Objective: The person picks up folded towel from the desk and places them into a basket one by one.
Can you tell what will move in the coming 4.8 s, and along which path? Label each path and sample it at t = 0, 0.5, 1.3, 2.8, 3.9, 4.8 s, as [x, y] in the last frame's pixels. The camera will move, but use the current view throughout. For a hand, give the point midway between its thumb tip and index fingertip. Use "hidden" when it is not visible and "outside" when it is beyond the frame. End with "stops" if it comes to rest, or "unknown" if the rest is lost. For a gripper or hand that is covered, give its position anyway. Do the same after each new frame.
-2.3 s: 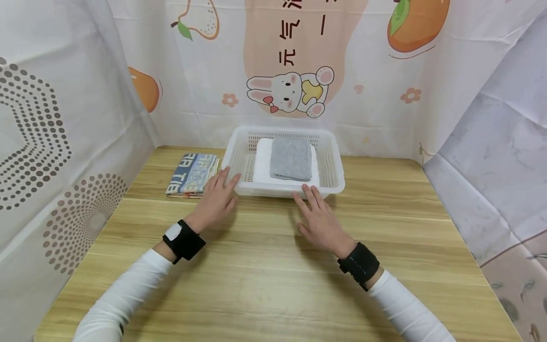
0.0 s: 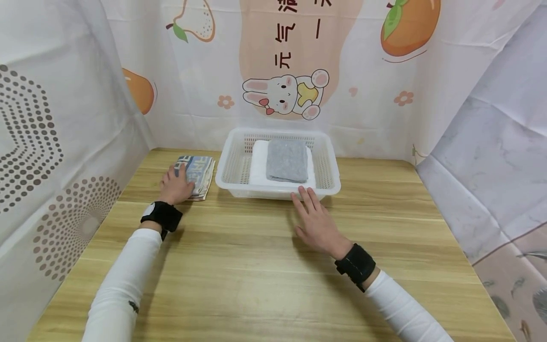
folded blue towel with white lettering: [189, 178] [190, 178] hidden [189, 184] [189, 186] [189, 191]

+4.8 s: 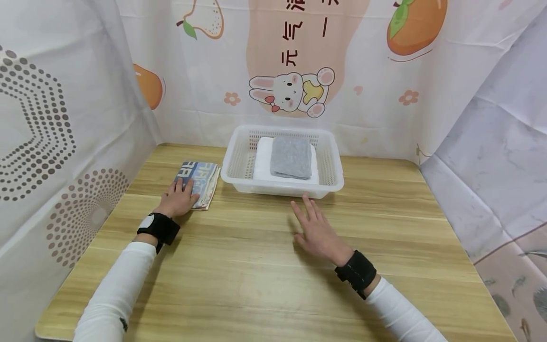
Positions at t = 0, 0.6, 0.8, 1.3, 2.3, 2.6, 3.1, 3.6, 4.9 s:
folded blue towel with white lettering: [195, 184] [195, 186] [195, 187] [196, 189] [196, 196] [196, 198] [198, 201] [201, 206] [207, 215]

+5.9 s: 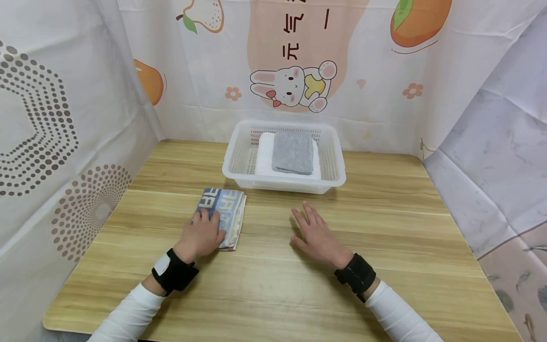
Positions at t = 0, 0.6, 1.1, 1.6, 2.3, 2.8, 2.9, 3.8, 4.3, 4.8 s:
folded blue towel with white lettering: [219, 219] [225, 220] [231, 222] [237, 223] [247, 225] [252, 227] [254, 227] [267, 231] stops
left hand: [222, 223] [229, 226] [234, 227] [242, 228] [252, 231] [256, 231] [257, 231] [261, 235] stops

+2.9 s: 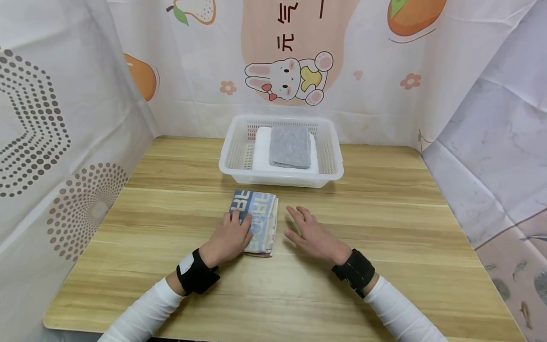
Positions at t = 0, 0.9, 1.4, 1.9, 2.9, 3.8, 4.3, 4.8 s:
folded blue towel with white lettering: [252, 222] [265, 226] [267, 227] [268, 229] [280, 237] [285, 214] [289, 191] [294, 165]
left hand: [255, 226] [259, 230] [259, 228] [260, 228] [276, 239] [279, 213] [283, 191] [289, 162]
right hand: [292, 220] [284, 224] [287, 225] [284, 225] [289, 232] [298, 210] [305, 188] [312, 161]

